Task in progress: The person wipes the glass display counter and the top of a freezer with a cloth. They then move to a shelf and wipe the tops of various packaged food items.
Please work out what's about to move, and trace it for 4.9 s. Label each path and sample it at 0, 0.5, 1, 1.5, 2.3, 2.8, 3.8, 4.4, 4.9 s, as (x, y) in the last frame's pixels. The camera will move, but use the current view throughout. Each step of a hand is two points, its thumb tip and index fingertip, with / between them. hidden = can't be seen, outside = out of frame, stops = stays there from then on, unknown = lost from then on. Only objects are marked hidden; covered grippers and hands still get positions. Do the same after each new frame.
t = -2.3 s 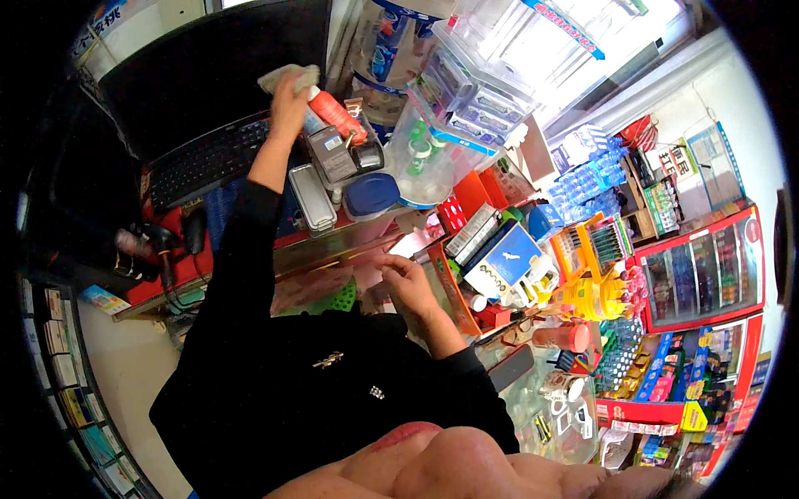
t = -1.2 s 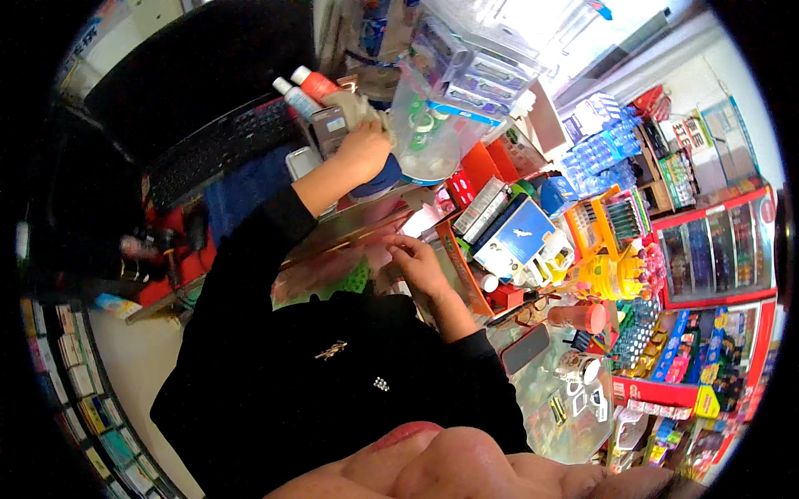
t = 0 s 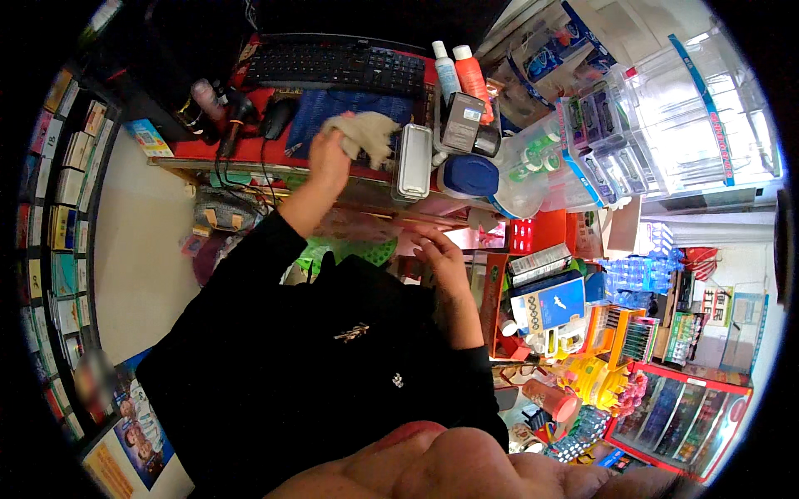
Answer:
beige cleaning cloth: (363, 132) (321, 118) (375, 140) (295, 141) (180, 154) (205, 159) (249, 153) (320, 141) (320, 141)
left hand: (338, 127)/(349, 113) (353, 151)/(334, 120) (367, 181)/(377, 167) (118, 65)/(99, 48) (176, 160)/(163, 158) (202, 169)/(196, 162) (254, 175)/(253, 160) (289, 130)/(266, 112) (291, 115)/(271, 104)
right hand: (420, 242)/(417, 229) (402, 198)/(402, 180) (407, 227)/(402, 216) (390, 227)/(384, 219) (389, 234)/(383, 227) (398, 235)/(391, 228) (401, 243)/(395, 235) (390, 236)/(386, 227) (395, 252)/(390, 242)

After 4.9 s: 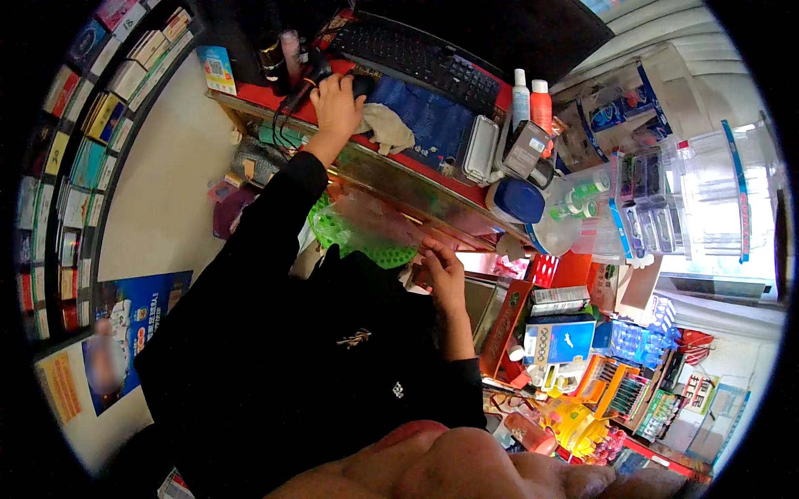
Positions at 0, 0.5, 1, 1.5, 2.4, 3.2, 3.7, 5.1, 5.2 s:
beige cleaning cloth: (387, 127) (423, 183) (401, 241) (395, 205) (439, 228) (403, 220) (375, 83) (453, 231) (435, 237)
black computer mouse: (361, 86) (356, 91) (352, 89) (356, 88) (397, 242) (370, 157) (287, 125) (370, 97) (367, 97)
left hand: (364, 94)/(348, 78) (415, 178)/(413, 166) (357, 115)/(339, 95) (357, 107)/(340, 89) (399, 261)/(401, 214) (375, 172)/(361, 146) (292, 143)/(277, 125) (378, 115)/(356, 87) (374, 113)/(351, 84)
right hand: (428, 253)/(425, 242) (417, 268)/(422, 250) (415, 230)/(411, 218) (433, 196)/(410, 182) (464, 219)/(439, 203) (418, 214)/(422, 201) (371, 86)/(384, 77) (445, 240)/(457, 229) (459, 246)/(457, 231)

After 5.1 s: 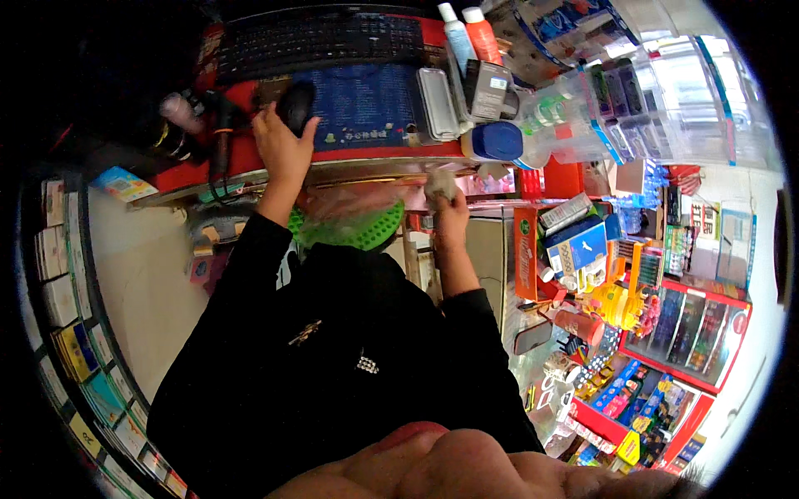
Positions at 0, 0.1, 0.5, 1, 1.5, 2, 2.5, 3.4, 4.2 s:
beige cleaning cloth: (439, 188) (427, 203) (401, 176) (367, 167) (303, 153) (418, 110) (369, 170) stops
black handheld barcode scanner: (223, 128) (223, 128) (225, 127) (225, 127) (346, 108) (363, 169) (354, 131) (379, 106) (260, 118)
left hand: (313, 118)/(273, 102) (310, 120)/(268, 104) (236, 152)/(206, 148) (236, 152)/(209, 151) (312, 186)/(297, 153) (336, 207)/(326, 170) (337, 184)/(326, 153) (329, 207)/(329, 167) (257, 162)/(248, 149)
right hand: (436, 199)/(440, 183) (453, 201)/(442, 186) (435, 171)/(422, 156) (397, 165)/(377, 148) (301, 211)/(277, 194) (437, 111)/(433, 92) (345, 190)/(344, 160) (364, 214)/(323, 173) (398, 160)/(379, 144)

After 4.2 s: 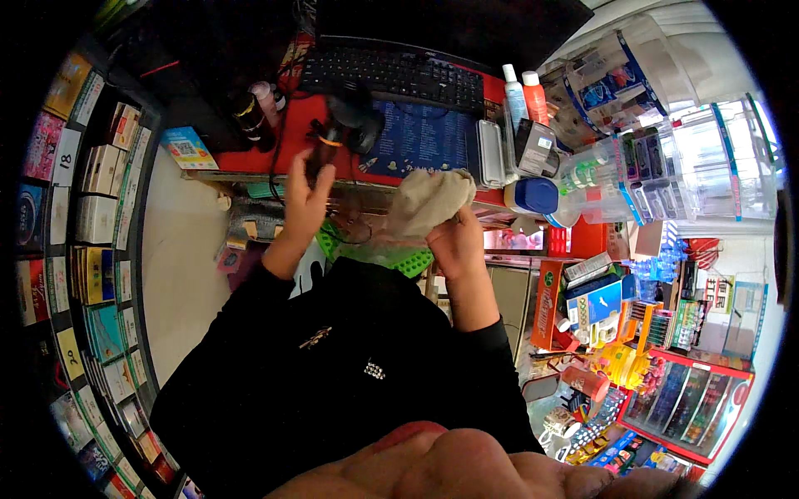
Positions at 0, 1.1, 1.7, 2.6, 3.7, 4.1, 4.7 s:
beige cleaning cloth: (428, 200) (320, 124) (331, 140) (412, 171) (486, 216) stops
black handheld barcode scanner: (340, 128) (235, 192) (291, 145) (316, 124) stops
left hand: (327, 168)/(318, 155) (245, 252)/(231, 228) (289, 187)/(272, 178) (321, 157)/(289, 140) (383, 216)/(392, 196) (378, 218)/(387, 201) (375, 228)/(383, 214)
right hand: (452, 194)/(437, 177) (295, 130)/(300, 115) (310, 178)/(295, 161) (384, 205)/(381, 177) (492, 206)/(483, 196) (415, 196)/(406, 190) (478, 209)/(476, 206)

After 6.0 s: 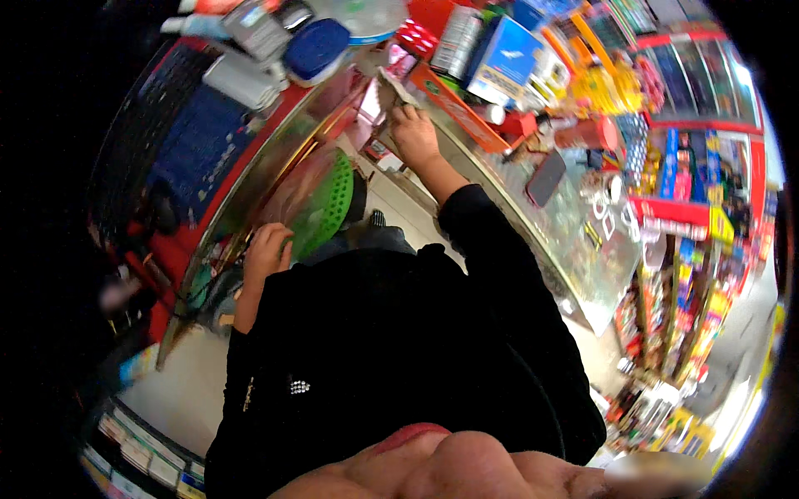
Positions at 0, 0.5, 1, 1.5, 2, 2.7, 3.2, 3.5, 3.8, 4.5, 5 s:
beige cleaning cloth: (396, 95) (471, 210) (491, 176) (562, 280) (568, 248) (583, 278) (610, 296) (613, 255) (600, 259) (588, 230) (585, 233)
yellow and black utility knife: (593, 237) (593, 237) (593, 237) (593, 237) (593, 237) (593, 237) (593, 237) (593, 237) (595, 239) (575, 251) (589, 246)
left hand: (289, 242)/(289, 234) (320, 225)/(326, 217) (337, 211)/(343, 205) (395, 210)/(400, 205) (511, 239)/(515, 238) (554, 242)/(557, 242) (577, 258)/(583, 254) (587, 267)/(595, 262) (584, 245)/(597, 237) (561, 256)/(578, 243) (576, 246)/(591, 238)
right hand: (393, 140)/(392, 136) (459, 227)/(461, 220) (495, 188)/(499, 169) (557, 285)/(563, 276) (542, 261)/(548, 247) (562, 283)/(573, 272) (603, 286)/(610, 281) (597, 257)/(604, 247) (588, 271)/(593, 260) (568, 242)/(568, 225) (567, 267)/(566, 251)

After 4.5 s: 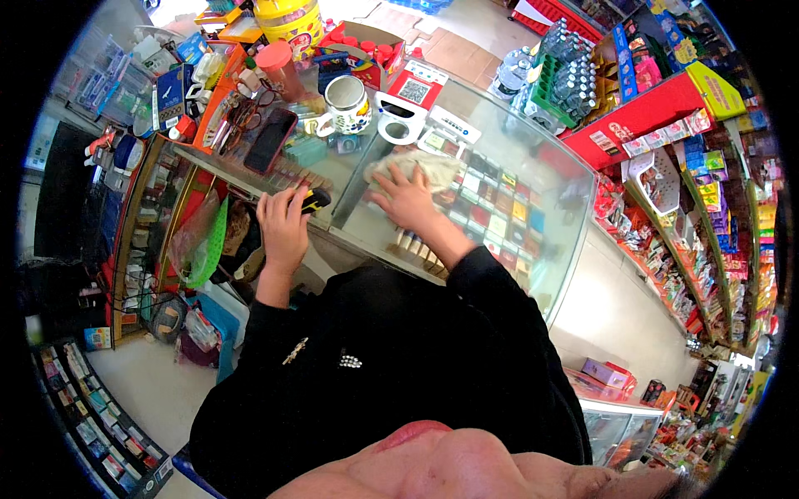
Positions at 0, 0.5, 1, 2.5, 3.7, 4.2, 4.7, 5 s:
beige cleaning cloth: (418, 171) (407, 177) (554, 212) (490, 237) (590, 171) (593, 205) (561, 283) hidden
yellow and black utility knife: (308, 201) (355, 186) (391, 157) (386, 152) stops
left hand: (305, 214)/(307, 189) (346, 196)/(361, 175) (386, 175)/(412, 158) (414, 198)/(414, 177) stops
right hand: (374, 198)/(375, 177) (390, 233)/(378, 211) (521, 206)/(532, 192) (476, 270)/(474, 256) (580, 160)/(590, 159) (579, 214)/(591, 216) (555, 282)/(567, 284) (546, 303)/(556, 306)

